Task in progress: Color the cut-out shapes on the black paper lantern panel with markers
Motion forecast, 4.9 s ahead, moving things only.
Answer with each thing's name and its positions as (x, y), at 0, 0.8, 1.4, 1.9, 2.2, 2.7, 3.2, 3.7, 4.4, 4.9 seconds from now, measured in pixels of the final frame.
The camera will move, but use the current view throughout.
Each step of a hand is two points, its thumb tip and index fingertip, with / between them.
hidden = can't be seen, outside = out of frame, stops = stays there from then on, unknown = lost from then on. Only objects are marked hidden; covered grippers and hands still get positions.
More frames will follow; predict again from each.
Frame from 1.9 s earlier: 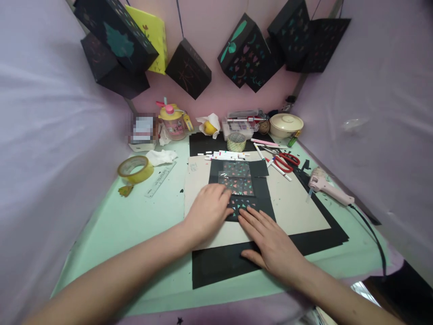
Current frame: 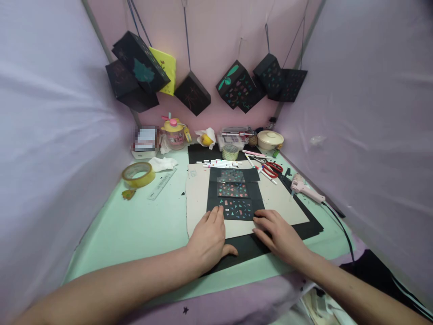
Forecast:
black paper lantern panel with cut-outs: (235, 194) (239, 193) (245, 189) (238, 197) (236, 197) (240, 195) (239, 195) (240, 194) (233, 194) (233, 195)
left hand: (241, 251)/(227, 216) (223, 210)/(212, 178) (224, 205)/(224, 202) (220, 198)/(217, 188) (219, 197)/(208, 177) (233, 226)/(237, 201) (236, 238)/(238, 206) (237, 238)/(239, 206) (228, 212)/(231, 207) (227, 214)/(233, 211)
right hand: (257, 227)/(253, 220) (255, 204)/(259, 205) (282, 213)/(275, 189) (258, 200)/(259, 196) (255, 199)/(265, 190) (259, 198)/(266, 191) (250, 209)/(253, 190) (233, 225)/(238, 199) (244, 212)/(239, 207) (236, 212)/(231, 213)

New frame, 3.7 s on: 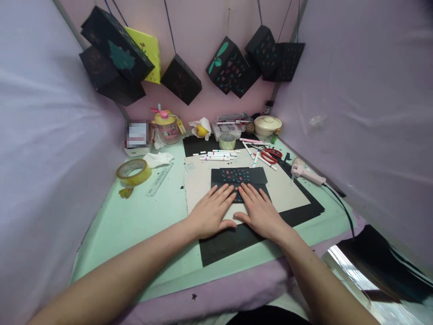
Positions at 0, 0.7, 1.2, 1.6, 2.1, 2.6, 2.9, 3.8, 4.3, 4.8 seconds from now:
white marker with blue tip: (256, 159) (256, 159) (256, 159) (256, 159) (256, 159) (256, 159) (256, 159) (255, 140) (242, 138) (238, 139)
small white marker cap: hidden hidden hidden hidden hidden hidden hidden (200, 153) (194, 155) (219, 156)
left hand: (238, 226)/(238, 195) (228, 202)/(231, 196) (226, 203)/(233, 200) (225, 202)/(230, 198) (218, 197)/(225, 192) (221, 198)/(220, 182) (222, 202)/(221, 186) (202, 151)/(202, 151) (195, 152)/(195, 153) (219, 155)/(220, 157)
right hand: (234, 214)/(237, 188) (244, 200)/(238, 196) (236, 201)/(231, 203) (238, 200)/(238, 200) (245, 197)/(248, 197) (245, 196)/(247, 196) (250, 183)/(250, 181) (256, 154)/(258, 156) (248, 159)/(250, 162) (247, 160)/(247, 162)

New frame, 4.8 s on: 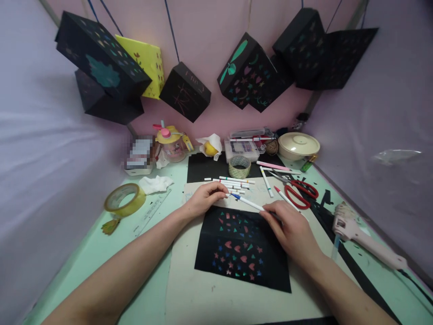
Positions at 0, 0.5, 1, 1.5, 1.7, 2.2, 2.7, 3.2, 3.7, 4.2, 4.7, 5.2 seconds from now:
white marker with blue tip: (248, 202) (246, 207) (248, 209) (242, 189) (208, 158) (211, 172) stops
white marker with red tip: (279, 194) (279, 194) (279, 194) (282, 195) (283, 196) (284, 197) (260, 197) (251, 204) (249, 211) (229, 165) (213, 177) hidden
small white marker cap: (226, 194) (229, 201) (234, 205) hidden hidden hidden hidden hidden hidden hidden hidden hidden
small white marker cap: hidden hidden hidden hidden (208, 179) (207, 179) (229, 189) (233, 198) (238, 207) hidden hidden hidden
left hand: (225, 194)/(227, 196) (229, 199)/(231, 201) (233, 203)/(234, 205) (221, 186)/(222, 186) (196, 169)/(196, 168) (206, 179)/(207, 177) (225, 189)/(227, 187) (231, 198)/(234, 197) (237, 205)/(237, 207) (210, 174)/(210, 174) (214, 187)/(214, 177) (228, 189)/(228, 180)
right hand: (264, 214)/(264, 214) (262, 214)/(262, 215) (262, 212)/(261, 215) (271, 203)/(275, 199) (291, 203)/(297, 206) (294, 206)/(296, 210) (275, 208)/(269, 204) (267, 213)/(261, 210) (266, 214)/(262, 216) (274, 206)/(278, 187) (283, 199)/(282, 191) (276, 202)/(275, 200)

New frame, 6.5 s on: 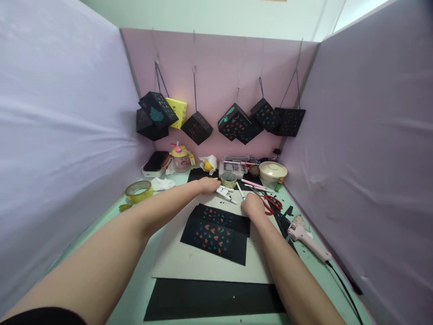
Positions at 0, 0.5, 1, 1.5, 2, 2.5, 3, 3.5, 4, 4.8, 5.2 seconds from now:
black paper lantern panel with cut-outs: (216, 233) (216, 233) (216, 233) (218, 235) (206, 206) (213, 219) (223, 217) (223, 218) (223, 217) (223, 221) (220, 216)
white marker with green band: (240, 190) (219, 181) (204, 184) hidden hidden hidden hidden hidden hidden hidden hidden
bunch of white markers: (225, 192) (199, 172) (199, 178) (188, 190) stops
left hand: (215, 190)/(216, 188) (197, 179)/(197, 175) (201, 180)/(202, 173) (195, 219)/(188, 218) (176, 202)/(177, 204) (173, 205)/(181, 209) (202, 234)/(195, 203) (203, 232)/(202, 210) (200, 226)/(201, 216) (205, 236)/(206, 216) (203, 232)/(202, 211)
right hand: (247, 202)/(247, 202) (233, 190)/(233, 191) (213, 186)/(214, 185) (244, 223)/(254, 235) (237, 226)/(238, 201) (239, 227)/(237, 225) (246, 216)/(244, 210) (240, 225)/(242, 207) (237, 224)/(239, 215) (241, 229)/(242, 207) (236, 228)/(236, 210)

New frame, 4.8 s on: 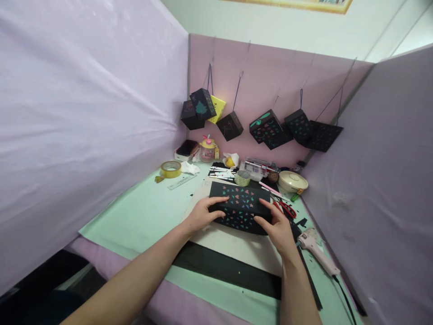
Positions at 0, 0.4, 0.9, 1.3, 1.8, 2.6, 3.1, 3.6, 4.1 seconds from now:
black paper lantern panel with cut-outs: (240, 208) (239, 203) (237, 198) stops
left hand: (225, 213)/(228, 198) (223, 211)/(226, 194) (220, 206)/(224, 195) (216, 202)/(223, 199) (227, 210)/(230, 203) (233, 216)/(235, 217) (231, 214)/(224, 216) (218, 205)/(226, 206) (221, 205)/(226, 203)
right hand: (257, 216)/(260, 200) (253, 215)/(255, 201) (254, 213)/(255, 204) (248, 215)/(255, 202) (247, 214)/(244, 212) (237, 218)/(235, 217) (240, 217)/(243, 220) (251, 214)/(249, 214) (254, 213)/(253, 213)

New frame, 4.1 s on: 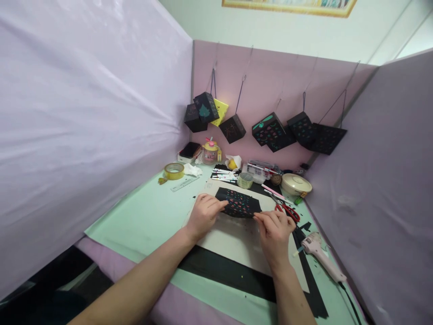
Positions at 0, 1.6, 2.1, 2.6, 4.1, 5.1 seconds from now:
black paper lantern panel with cut-outs: (238, 202) (242, 191) (245, 195) (243, 212) (229, 215) (230, 213)
left hand: (224, 207)/(229, 205) (210, 189)/(217, 189) (215, 194)/(221, 194) (217, 196)/(221, 197) (220, 243)/(218, 246) (219, 235)/(210, 239)
right hand: (257, 216)/(256, 216) (270, 213)/(267, 207) unknown

